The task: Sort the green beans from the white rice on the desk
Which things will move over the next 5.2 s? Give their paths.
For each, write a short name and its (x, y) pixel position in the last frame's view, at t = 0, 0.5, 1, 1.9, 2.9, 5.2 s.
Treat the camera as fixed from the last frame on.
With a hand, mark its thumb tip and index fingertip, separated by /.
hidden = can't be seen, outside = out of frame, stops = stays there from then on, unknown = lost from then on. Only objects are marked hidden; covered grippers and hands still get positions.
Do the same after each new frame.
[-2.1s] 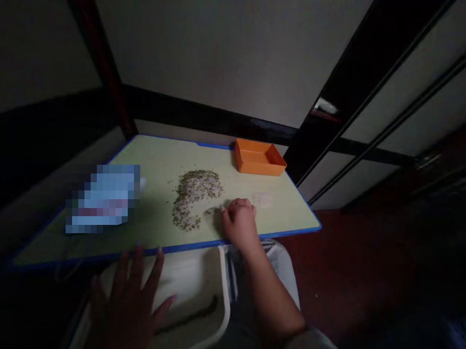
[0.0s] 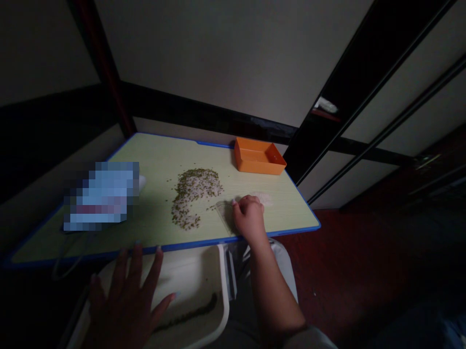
right hand: (235, 203)/(234, 212) (232, 201)/(232, 210) (232, 200)/(232, 208) (259, 196)/(258, 203) (286, 187)/(282, 201) (272, 198)/(270, 201)

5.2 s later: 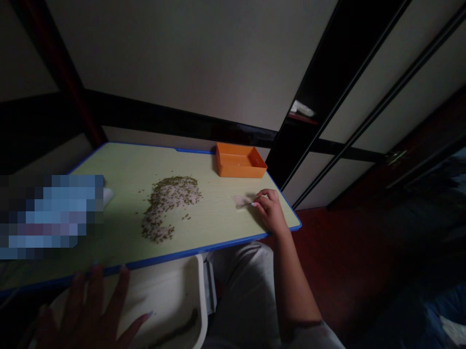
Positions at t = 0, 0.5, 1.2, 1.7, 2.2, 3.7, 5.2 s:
right hand: (253, 202)/(251, 205) (265, 197)/(262, 203) (252, 199)/(251, 201) (219, 198)/(223, 202) (191, 201)/(196, 204) (189, 209)/(197, 214) (198, 211)/(206, 215)

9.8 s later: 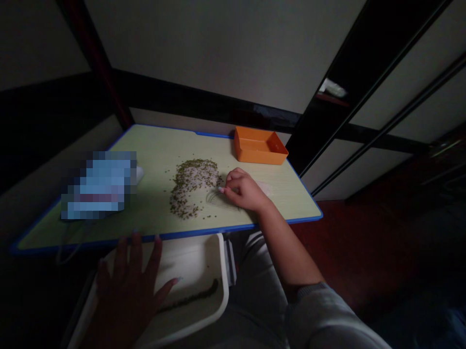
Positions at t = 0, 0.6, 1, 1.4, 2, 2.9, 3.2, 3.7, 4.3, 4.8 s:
right hand: (220, 190)/(228, 198) (209, 185)/(215, 191) (212, 189)/(218, 195) (214, 190)/(222, 196) (209, 193)/(218, 197) (209, 201)/(218, 204) (212, 199)/(222, 202) (233, 199)/(239, 209) (212, 212)/(222, 217) (213, 212)/(223, 220)

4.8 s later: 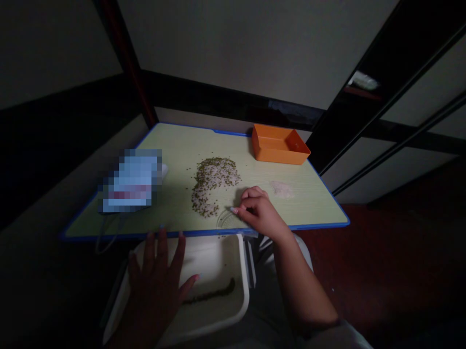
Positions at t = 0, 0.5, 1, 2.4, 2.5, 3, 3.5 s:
right hand: (232, 210)/(242, 219) (241, 201)/(247, 213) (227, 212)/(238, 221) (241, 206)/(242, 220) (242, 206)/(242, 220) (245, 204)/(247, 217) (241, 201)/(242, 214)

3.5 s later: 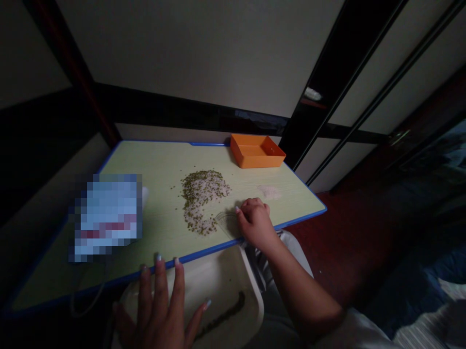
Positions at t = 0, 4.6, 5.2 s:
right hand: (237, 211)/(240, 224) (235, 194)/(241, 199) (202, 197)/(210, 198)

